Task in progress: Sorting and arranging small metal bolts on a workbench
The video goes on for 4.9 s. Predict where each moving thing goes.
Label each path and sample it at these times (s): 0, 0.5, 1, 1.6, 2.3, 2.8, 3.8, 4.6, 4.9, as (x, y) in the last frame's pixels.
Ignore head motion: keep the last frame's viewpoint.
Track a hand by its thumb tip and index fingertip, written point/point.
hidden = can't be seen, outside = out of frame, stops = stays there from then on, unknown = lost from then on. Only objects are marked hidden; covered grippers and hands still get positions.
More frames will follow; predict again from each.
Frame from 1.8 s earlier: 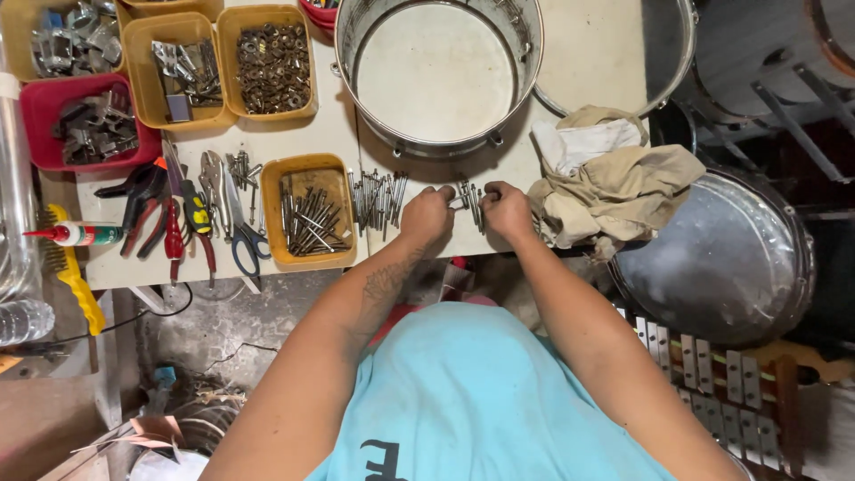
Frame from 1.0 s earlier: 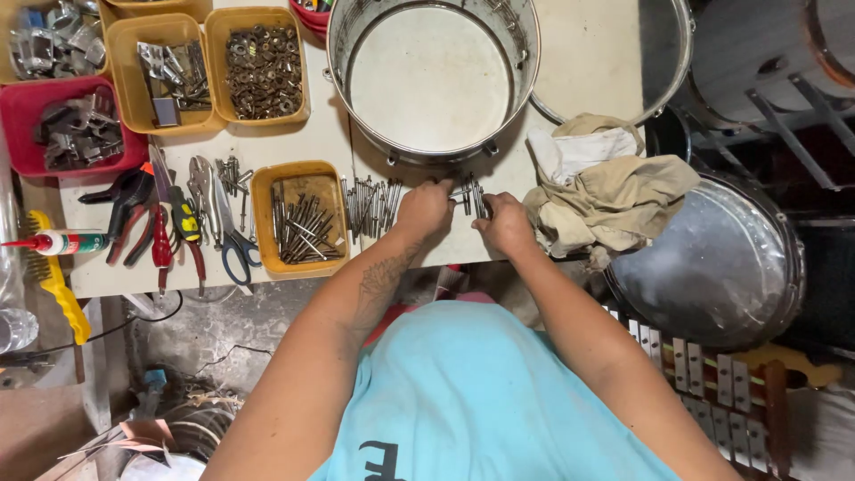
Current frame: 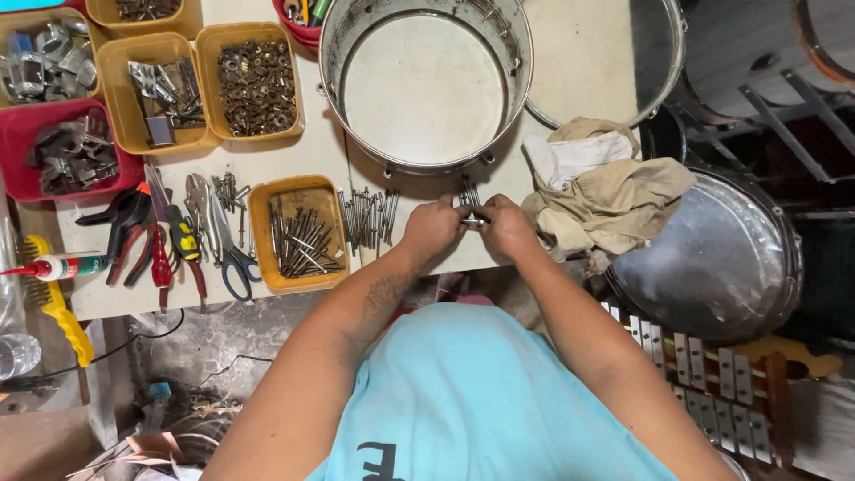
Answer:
silver metal bolt: (470, 222) (467, 237) (462, 233) (464, 232) (429, 246) (295, 209) hidden hidden hidden
long silver bolt: hidden hidden hidden hidden hidden hidden (305, 228) (302, 217) (344, 218)
left hand: (465, 229)/(463, 218) (459, 240)/(464, 224) (455, 239)/(459, 220) (457, 239)/(461, 221) (419, 257)/(425, 234) (294, 226)/(291, 213) (302, 254)/(298, 233) (302, 241)/(294, 221) (351, 243)/(347, 214)
right hand: (479, 225)/(475, 212) (478, 243)/(474, 228) (479, 241)/(477, 221) (477, 233)/(475, 218) (484, 220)/(486, 207) (462, 223)/(464, 215) (472, 219)/(478, 218) (457, 213)/(464, 210) (347, 210)/(357, 200)

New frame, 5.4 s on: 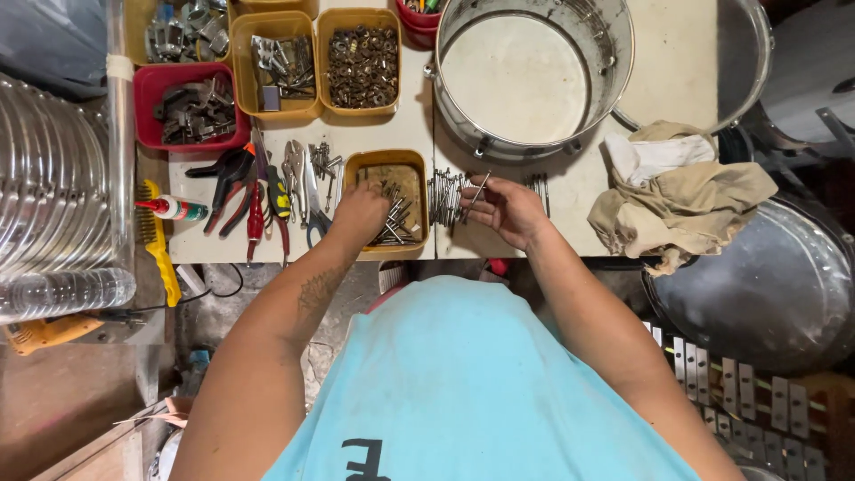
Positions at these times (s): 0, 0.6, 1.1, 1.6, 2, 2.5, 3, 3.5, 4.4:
long silver bolt: (477, 192) (564, 216) (556, 194) (512, 197) (475, 200) (470, 207) (470, 207) hidden hidden
left hand: (383, 209)/(381, 211) (377, 217)/(379, 208) (371, 208)/(369, 198) (378, 202)/(381, 186) (401, 200)/(404, 184) (415, 202)/(415, 184) (417, 193)/(419, 180) (393, 231)/(391, 233) (432, 187)/(427, 166)
right hand: (487, 180)/(472, 180) (562, 208)/(568, 201) (566, 189)/(563, 183) (539, 195)/(547, 176) (482, 199)/(487, 185) (480, 201)/(479, 194) (475, 209)/(481, 204) (469, 204)/(476, 200) (436, 216)/(440, 209)

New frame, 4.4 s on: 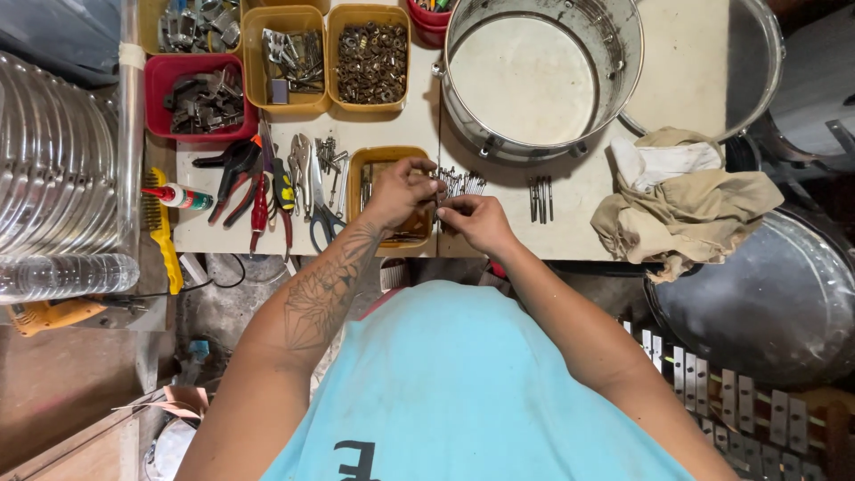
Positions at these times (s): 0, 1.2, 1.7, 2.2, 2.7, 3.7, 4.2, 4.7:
thin steel bolt: (437, 198) (481, 203) (482, 206) hidden hidden hidden hidden hidden
long steel bolt: hidden hidden hidden (440, 199) (518, 206) (559, 196) (482, 211) (477, 206)
left hand: (436, 184)/(432, 163) (387, 210)/(386, 213) (396, 214)/(387, 216) (425, 183)/(423, 180) (432, 195)/(426, 189) (385, 163)/(394, 194) (413, 209)/(400, 212) (347, 181)/(351, 176)
right hand: (439, 213)/(443, 206) (480, 209)/(485, 203) (487, 203)/(495, 198) (447, 210)/(446, 205) (507, 209)/(510, 207) (560, 206)/(563, 206) (484, 212)/(488, 210) (490, 212)/(498, 207)

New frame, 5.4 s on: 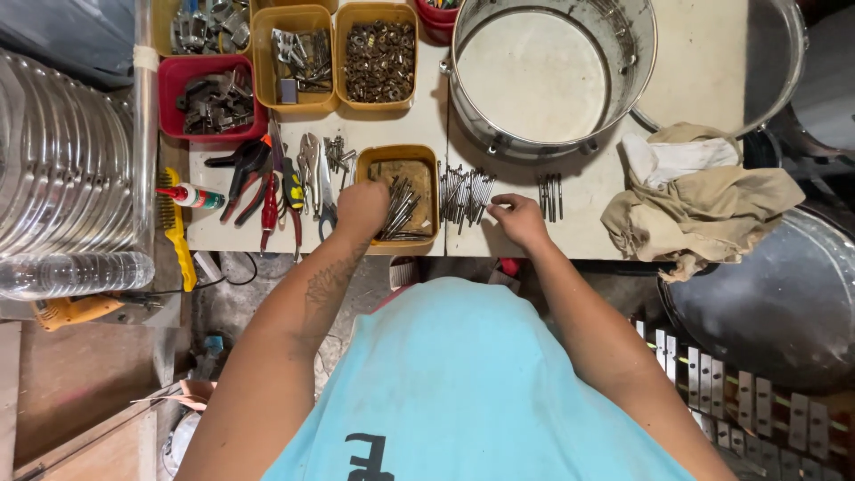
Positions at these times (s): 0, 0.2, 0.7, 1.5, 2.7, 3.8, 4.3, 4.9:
long steel bolt: hidden hidden hidden (523, 205) (492, 224) (565, 195) stops
left hand: (379, 200)/(381, 201) (386, 202)/(387, 203) (409, 219)/(415, 205) (467, 199)/(470, 191) (491, 206)/(489, 233) (440, 212)/(424, 198) (436, 212)/(420, 198) (410, 180)/(397, 170)
right hand: (487, 208)/(491, 202) (484, 209)/(488, 204) (475, 201)/(475, 192) (533, 221)/(535, 215) (491, 227)/(489, 216) (567, 205)/(570, 203) (566, 202)/(568, 199) (576, 200)/(576, 197)

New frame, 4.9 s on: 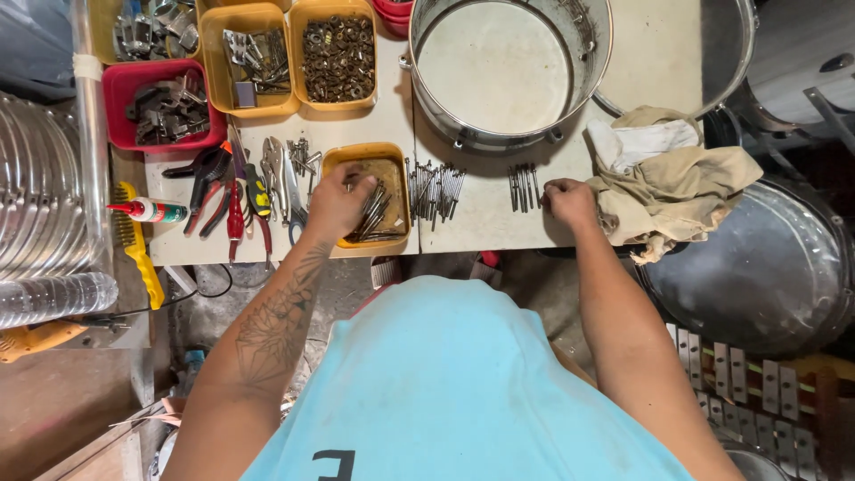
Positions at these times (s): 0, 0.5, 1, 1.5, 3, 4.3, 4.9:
long steel bolt: hidden hidden hidden hidden (412, 171) (463, 183) (477, 204)
dark steel bolt: hidden hidden hidden hidden (382, 144) (441, 171) (459, 200)
left hand: (376, 180)/(362, 171) (344, 176)/(342, 168) (366, 177)/(363, 181) (360, 173)/(361, 167) (404, 164)/(386, 139) (457, 188)/(449, 160) (476, 217)/(470, 199)
right hand: (547, 188)/(546, 186) (546, 187)/(548, 184) (553, 195)/(555, 192) (536, 190)/(537, 184) (427, 198)/(427, 188) (462, 198)/(467, 170) (484, 187)/(499, 166)

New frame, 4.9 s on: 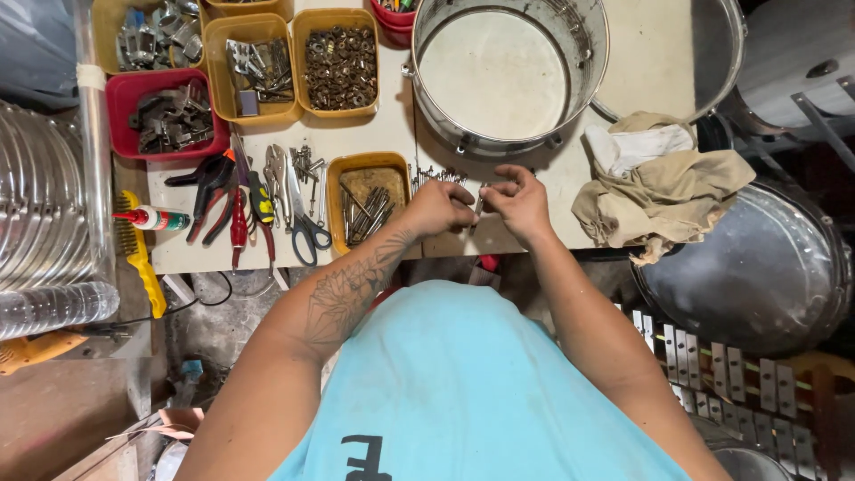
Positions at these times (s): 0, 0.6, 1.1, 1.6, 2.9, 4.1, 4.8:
long steel bolt: (478, 207) (562, 197) (548, 185) (542, 183) stops
dark steel bolt: (461, 203) (470, 209) (461, 216) (463, 214) (389, 198) hidden hidden
left hand: (478, 220)/(473, 202) (475, 212)/(468, 198) (463, 215)/(454, 205) (464, 212)/(456, 202) (404, 202)/(395, 193) (369, 211)/(374, 207) (384, 177)/(382, 164)
right hand: (486, 191)/(499, 170) (553, 179)/(558, 172) (542, 168)/(547, 160) (535, 166)/(541, 160) (545, 182)/(547, 176) (460, 201)/(458, 191) (445, 208)/(444, 201)

